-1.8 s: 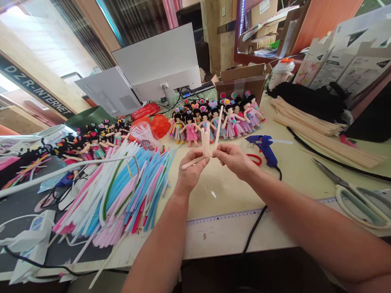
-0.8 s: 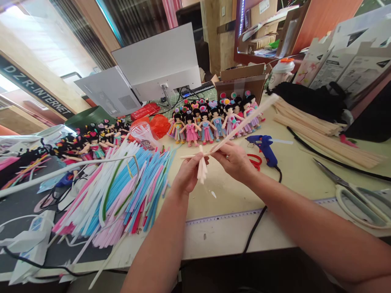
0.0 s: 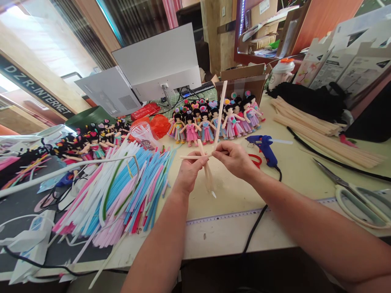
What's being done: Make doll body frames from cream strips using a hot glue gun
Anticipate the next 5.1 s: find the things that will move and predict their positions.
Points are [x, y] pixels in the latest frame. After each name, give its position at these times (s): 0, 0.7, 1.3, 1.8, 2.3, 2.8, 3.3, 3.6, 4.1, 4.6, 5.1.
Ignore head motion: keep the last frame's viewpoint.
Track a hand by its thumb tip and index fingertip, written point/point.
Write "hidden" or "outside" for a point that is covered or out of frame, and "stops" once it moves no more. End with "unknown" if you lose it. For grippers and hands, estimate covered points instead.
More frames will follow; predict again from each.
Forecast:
left hand: [209, 157]/[207, 159] [209, 157]/[206, 157] [210, 158]/[209, 157] [209, 157]/[208, 156] [210, 156]/[204, 156] [199, 148]/[206, 161] [205, 156]/[207, 157] [206, 157]/[205, 157] [208, 157]/[208, 157] stops

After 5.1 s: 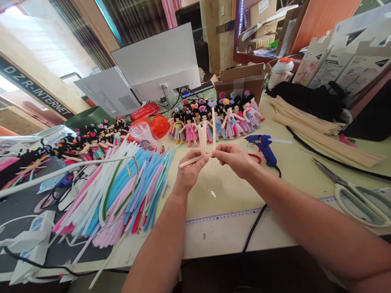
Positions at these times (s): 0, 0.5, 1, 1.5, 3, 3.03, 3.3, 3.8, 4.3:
left hand: [209, 157]/[209, 156] [209, 155]/[204, 163] [201, 151]/[207, 161] [208, 156]/[207, 159] [209, 157]/[206, 157] [209, 157]/[207, 157] [210, 157]/[207, 158] [209, 156]/[204, 159] [201, 151]/[205, 158]

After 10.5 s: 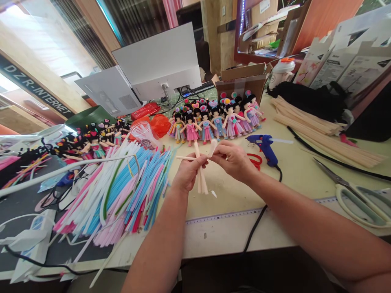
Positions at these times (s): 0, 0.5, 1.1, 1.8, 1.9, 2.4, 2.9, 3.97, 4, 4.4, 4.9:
left hand: [209, 156]/[205, 160] [210, 157]/[206, 159] [210, 156]/[205, 157] [212, 157]/[207, 162] [212, 157]/[207, 162] [209, 154]/[202, 163] [195, 146]/[209, 160] [209, 156]/[206, 157] stops
right hand: [210, 155]/[212, 161] [210, 154]/[216, 159] [210, 152]/[215, 157] [211, 154]/[218, 159] [212, 155]/[218, 159] [214, 150]/[219, 154] [212, 153]/[211, 158] [211, 154]/[214, 160] stops

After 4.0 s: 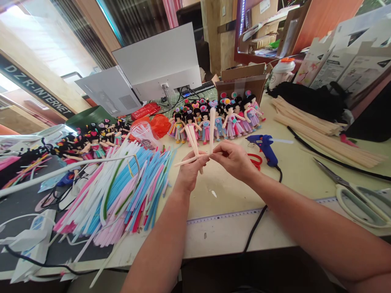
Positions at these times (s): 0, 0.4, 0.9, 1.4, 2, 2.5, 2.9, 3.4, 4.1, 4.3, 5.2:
cream pipe-cleaner doll frame: [198, 156] [199, 156] [198, 156] [199, 157] [203, 150] [201, 150] [198, 159] stops
left hand: [209, 157]/[206, 157] [211, 156]/[207, 157] [209, 155]/[205, 156] [209, 157]/[206, 158] [209, 153]/[207, 158] [197, 149]/[206, 159] [204, 153]/[208, 160] [209, 157]/[205, 160] stops
right hand: [211, 153]/[215, 159] [212, 153]/[217, 158] [210, 153]/[216, 158] [210, 154]/[216, 160] [216, 147]/[221, 153] [215, 148]/[217, 155] [211, 155]/[210, 160] [210, 157]/[209, 161] [211, 154]/[217, 159] stops

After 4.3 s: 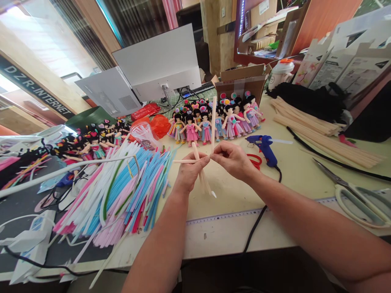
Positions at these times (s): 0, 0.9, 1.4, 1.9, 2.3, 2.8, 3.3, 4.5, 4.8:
cream pipe-cleaner doll frame: [199, 160] [198, 160] [199, 159] [201, 152] [199, 154] stops
left hand: [210, 158]/[206, 159] [210, 158]/[207, 160] [211, 157]/[207, 158] [206, 152]/[205, 162] [184, 145]/[208, 161] [208, 157]/[206, 160] stops

